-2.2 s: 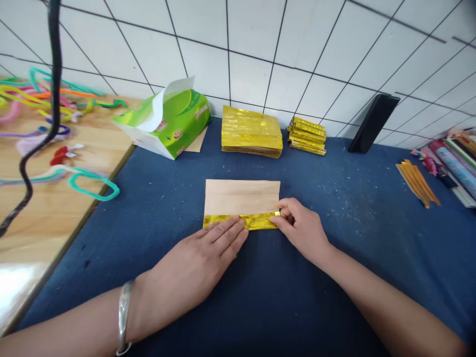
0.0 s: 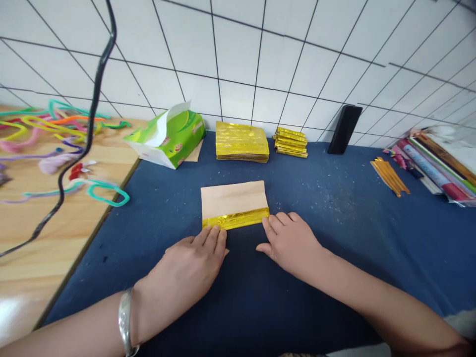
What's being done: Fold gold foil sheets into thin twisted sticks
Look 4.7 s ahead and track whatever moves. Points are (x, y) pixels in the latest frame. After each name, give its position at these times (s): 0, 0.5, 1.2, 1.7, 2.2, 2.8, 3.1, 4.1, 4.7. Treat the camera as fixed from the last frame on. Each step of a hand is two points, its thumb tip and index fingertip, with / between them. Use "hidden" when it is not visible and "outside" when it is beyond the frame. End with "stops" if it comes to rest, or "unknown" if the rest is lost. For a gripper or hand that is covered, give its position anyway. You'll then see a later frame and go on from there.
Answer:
gold foil sheet with tan paper backing: (235, 205) (236, 207) (237, 204) (242, 207) (255, 212) (254, 215) (243, 212) (238, 204) (237, 204)
left hand: (221, 252)/(226, 234) (225, 247)/(232, 238) (228, 254)/(229, 224) (221, 262)/(234, 225) (234, 218)/(239, 213) (251, 204)/(254, 202) (242, 203)/(251, 202) (217, 209)/(222, 204) (218, 211)/(215, 210)
right hand: (258, 246)/(264, 221) (234, 265)/(240, 222) (248, 257)/(260, 211) (246, 272)/(262, 226) (288, 207)/(272, 193) (255, 241)/(248, 239) (273, 221)/(258, 211) (264, 211)/(264, 217) (261, 206)/(265, 212)

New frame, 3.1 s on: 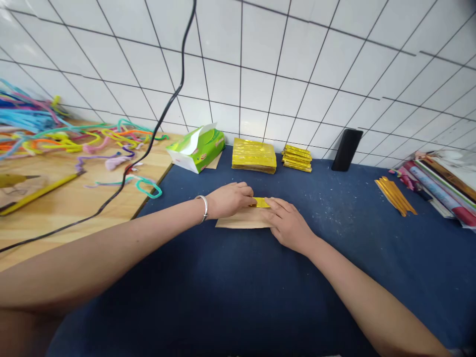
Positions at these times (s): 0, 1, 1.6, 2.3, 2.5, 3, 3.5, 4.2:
gold foil sheet with tan paper backing: (249, 213) (245, 205) (244, 206) (247, 207) (248, 209) (239, 216) (241, 216) (263, 212)
left hand: (248, 205)/(256, 206) (228, 207)/(232, 205) (228, 210)/(226, 209) (227, 211)/(235, 210) (228, 215)/(235, 211) (228, 231)/(234, 224) (228, 232)/(240, 216) (256, 217)/(263, 214)
right hand: (274, 223)/(262, 213) (266, 213)/(267, 219) (265, 210)/(268, 214) (266, 212)/(264, 208) (269, 215)/(266, 210) (264, 204)/(259, 193) (267, 211)/(262, 200) (267, 213)/(266, 204)

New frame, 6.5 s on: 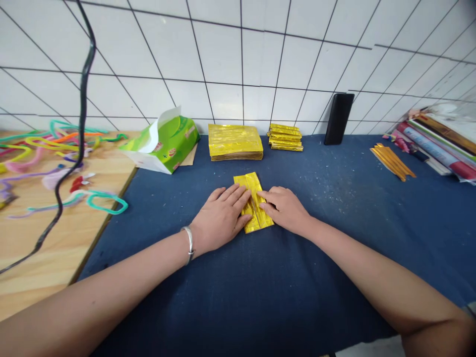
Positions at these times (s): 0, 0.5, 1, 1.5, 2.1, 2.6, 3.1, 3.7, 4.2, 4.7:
gold foil sheet with tan paper backing: (253, 202) (253, 203) (253, 202) (252, 203) (241, 202) (237, 203) (238, 202) (239, 202) (240, 205) (238, 211)
left hand: (251, 215)/(252, 194) (251, 215)/(258, 199) (251, 217)/(259, 198) (251, 216)/(258, 198) (238, 216)/(249, 199) (233, 216)/(245, 199) (232, 216)/(245, 198) (234, 233)/(243, 211) (241, 255)/(248, 223) (259, 274)/(259, 229)
right hand: (263, 204)/(257, 196) (263, 206)/(257, 196) (263, 205)/(256, 193) (262, 195)/(255, 188) (280, 274)/(266, 253) (251, 234)/(245, 214) (246, 184)/(236, 176) (247, 187)/(227, 182) (244, 188)/(230, 183) (224, 188)/(222, 180)

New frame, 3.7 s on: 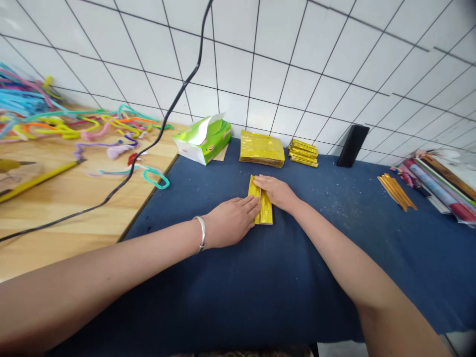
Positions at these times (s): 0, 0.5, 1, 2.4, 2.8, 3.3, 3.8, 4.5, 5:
left hand: (256, 224)/(264, 208) (266, 240)/(272, 217) (275, 261)/(278, 225) (274, 257)/(278, 222) (274, 257)/(278, 223) (277, 260)/(285, 239) (254, 218)/(261, 197) (254, 224)/(261, 193) (250, 219)/(262, 183)
right hand: (267, 189)/(252, 182) (264, 190)/(253, 183) (250, 187)/(248, 179) (257, 169)/(255, 162) (258, 179)/(251, 174) (255, 194)/(247, 185) (258, 193)/(254, 181) (263, 214)/(263, 190) unknown

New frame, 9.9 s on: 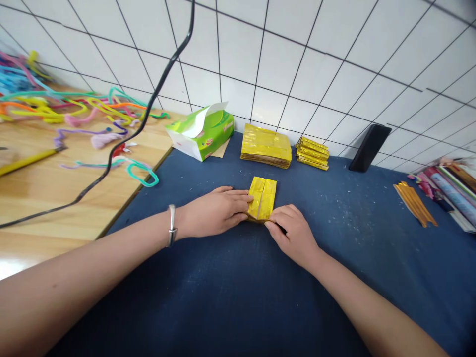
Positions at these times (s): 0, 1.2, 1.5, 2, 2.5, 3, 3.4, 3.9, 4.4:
left hand: (245, 216)/(249, 218) (247, 216)/(250, 216) (248, 213)/(249, 218) (249, 214)/(249, 219) (249, 214)/(249, 218) (249, 214)/(248, 219) (248, 215)/(249, 217) (251, 216)/(252, 215) (251, 238)/(262, 233)
right hand: (270, 224)/(268, 226) (268, 222)/(277, 226) (269, 221)/(275, 225) (267, 224)/(268, 220) (267, 223)/(268, 220) (268, 222)/(270, 223) (267, 222)/(271, 224) (267, 223)/(273, 220) (276, 223)/(273, 213)

